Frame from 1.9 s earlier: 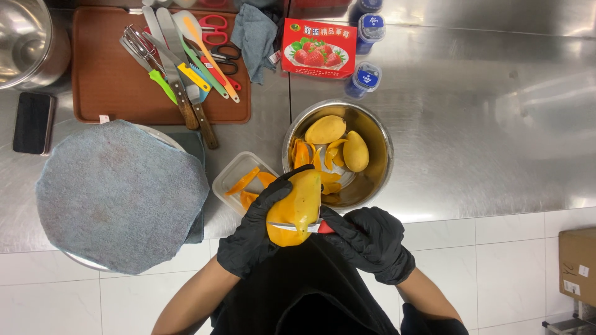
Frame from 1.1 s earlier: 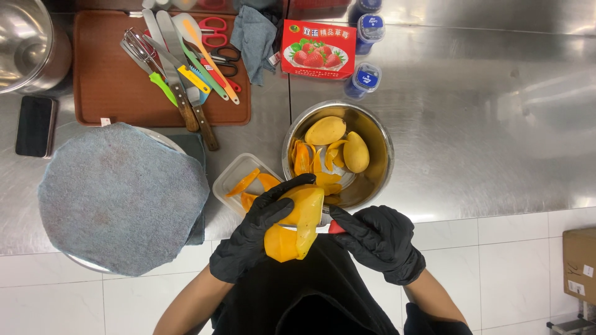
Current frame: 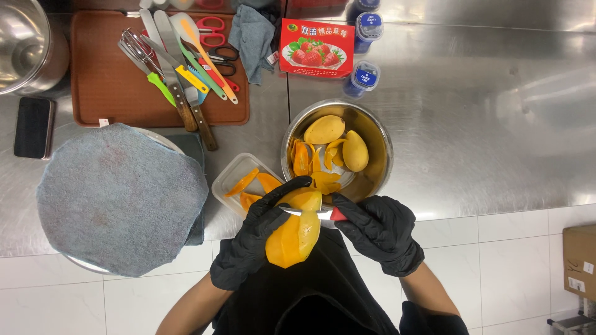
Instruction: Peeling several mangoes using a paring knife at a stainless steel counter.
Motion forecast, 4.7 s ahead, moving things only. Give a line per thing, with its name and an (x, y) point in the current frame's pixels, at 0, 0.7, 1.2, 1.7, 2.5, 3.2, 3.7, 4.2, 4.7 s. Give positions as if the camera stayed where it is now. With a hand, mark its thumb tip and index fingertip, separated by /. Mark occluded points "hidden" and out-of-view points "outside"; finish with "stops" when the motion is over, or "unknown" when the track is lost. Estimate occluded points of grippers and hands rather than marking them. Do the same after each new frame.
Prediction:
large yellow mango: (294, 229) (300, 229) (301, 219) (308, 208) (289, 185) (293, 200) (291, 208) (296, 217) (298, 228)
red-handled paring knife: (326, 215) (333, 202) (333, 189) (342, 163) (308, 220) (308, 224) (316, 225) (320, 223) (324, 220)
left hand: (288, 210)/(304, 183) (297, 212)/(309, 181) (297, 203)/(305, 178) (306, 190)/(318, 169) (269, 165)/(291, 160) (279, 181)/(297, 175) (278, 188)/(295, 172) (287, 197)/(306, 174) (297, 208)/(319, 182)
right hand: (337, 218)/(340, 197) (344, 206)/(347, 188) (344, 198)/(341, 179) (335, 187)/(336, 170) (327, 230)/(324, 208) (330, 230)/(327, 208) (331, 231)/(330, 206) (332, 228)/(332, 202) (335, 224)/(336, 200)

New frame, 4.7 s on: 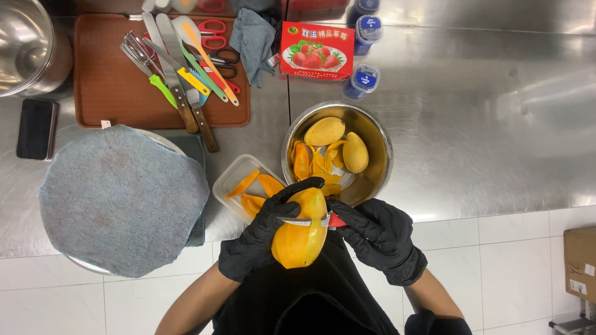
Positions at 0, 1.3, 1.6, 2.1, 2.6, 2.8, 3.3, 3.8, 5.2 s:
large yellow mango: (300, 229) (302, 238) (307, 223) (291, 198) (292, 194) (294, 197) (296, 204) (296, 212) (301, 237)
red-handled paring knife: (325, 221) (348, 185) (339, 191) (335, 202) (313, 225) (314, 226) (311, 230) (317, 231) (330, 230)
left hand: (298, 209)/(321, 183) (303, 219)/(321, 191) (304, 200)/(323, 183) (276, 173)/(291, 167) (280, 169)/(301, 168) (283, 172)/(303, 171) (289, 179)/(306, 177) (292, 186)/(307, 182) (299, 210)/(314, 195)
right hand: (336, 226)/(337, 201) (358, 200)/(357, 178) (330, 211)/(331, 187) (345, 212)/(344, 189) (328, 234)/(330, 209) (331, 236)/(331, 211) (326, 238)/(326, 213) (331, 238)/(334, 212) (338, 233)/(341, 207)

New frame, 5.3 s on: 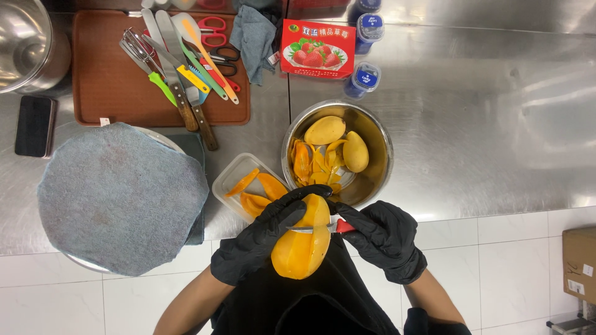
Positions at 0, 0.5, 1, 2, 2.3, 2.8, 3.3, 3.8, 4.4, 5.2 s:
large yellow mango: (302, 237) (301, 244) (302, 250) (299, 198) (285, 185) (297, 208) (285, 195) (291, 201) (293, 210) (297, 221)
red-handled paring knife: (332, 227) (337, 225) (343, 210) (360, 166) (333, 197) (312, 215) (314, 226) (314, 229) (314, 232) (316, 236)
left hand: (299, 210)/(314, 195) (296, 220)/(311, 200) (303, 222)/(321, 202) (294, 179)/(304, 176) (268, 160)/(293, 159) (283, 181)/(308, 179) (271, 166)/(297, 166) (282, 171)/(305, 171) (285, 181)/(302, 177) (300, 195)/(317, 184)
right hand: (339, 230)/(344, 206) (346, 227)/(348, 203) (354, 217)/(352, 195) (354, 179)/(365, 162) (321, 222)/(329, 186) (311, 244)/(311, 200) (330, 234)/(328, 209) (330, 233)/(328, 211) (333, 234)/(330, 213) (333, 238)/(327, 214)

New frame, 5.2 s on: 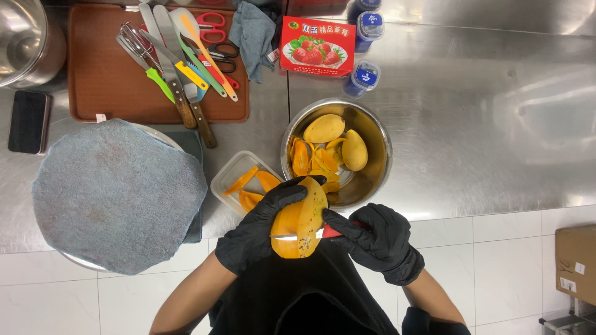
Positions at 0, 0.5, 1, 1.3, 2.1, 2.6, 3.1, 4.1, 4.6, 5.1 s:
large yellow mango: (298, 219) (298, 221) (302, 225) (303, 227) (306, 239) (313, 216) (292, 192) (290, 211) (291, 218) (290, 223)
red-handled paring knife: (317, 234) (324, 227) (326, 218) (328, 214) (337, 207) (337, 180) (336, 198) (317, 232) stops
left hand: (301, 193)/(318, 182) (300, 195)/(318, 182) (304, 196)/(324, 184) (303, 195)/(322, 186) (308, 208)/(324, 206) (320, 188)/(328, 169) (281, 160)/(306, 157) (284, 173)/(311, 175) (292, 179)/(318, 181) (293, 176)/(315, 178)
right hand: (333, 236)/(328, 212) (336, 230)/(337, 206) (338, 222)/(339, 198) (341, 221)/(341, 197) (348, 218)/(346, 196) (333, 206)/(334, 183) (345, 208)/(346, 185) (332, 236)/(332, 212) stops

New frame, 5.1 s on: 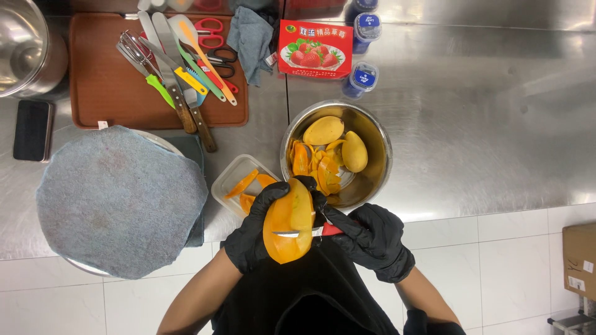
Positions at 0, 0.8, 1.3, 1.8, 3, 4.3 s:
large yellow mango: (289, 221) (289, 230) (294, 236) (293, 242) (290, 198) (297, 221)
red-handled paring knife: (318, 232) (319, 229) (319, 225) (327, 217) (335, 201) (327, 218)
left hand: (291, 175)/(312, 177) (293, 199)/(314, 195) (302, 204)/(316, 200) (304, 198)/(329, 195) (286, 162)/(307, 165) (298, 179)/(314, 184)
right hand: (331, 232)/(330, 207) (332, 231)/(331, 209) (332, 228)/(332, 206) (341, 224)/(339, 203) (344, 211)/(347, 184) (341, 223)/(340, 201)

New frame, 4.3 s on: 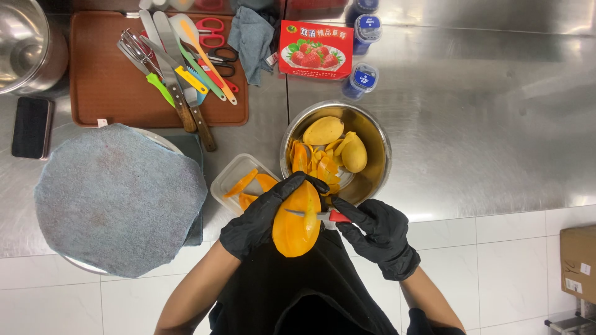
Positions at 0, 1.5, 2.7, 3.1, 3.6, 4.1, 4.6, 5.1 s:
large yellow mango: (296, 220) (295, 189) (213, 190) (213, 185) (246, 184) (255, 190) (256, 197) (260, 202)
red-handled paring knife: (326, 216) (326, 157) (275, 162) (287, 163) (275, 218) (280, 218) (286, 215) (287, 215)
clear plastic container with mango slices: (245, 187) (245, 187) (261, 185) (263, 177) (244, 181) stops
left hand: (298, 178)/(313, 182) (289, 166)/(292, 155) (179, 170)/(222, 156) (187, 166)/(210, 150) (231, 159)/(246, 149) (241, 162)/(255, 157) (241, 171)/(251, 156) (246, 175)/(259, 163)
right hand: (340, 221)/(339, 199) (321, 175)/(304, 168) (273, 181)/(271, 167) (287, 182)/(280, 172) (290, 225)/(282, 200) (295, 225)/(286, 203) (299, 221)/(292, 203) (300, 222)/(291, 203)

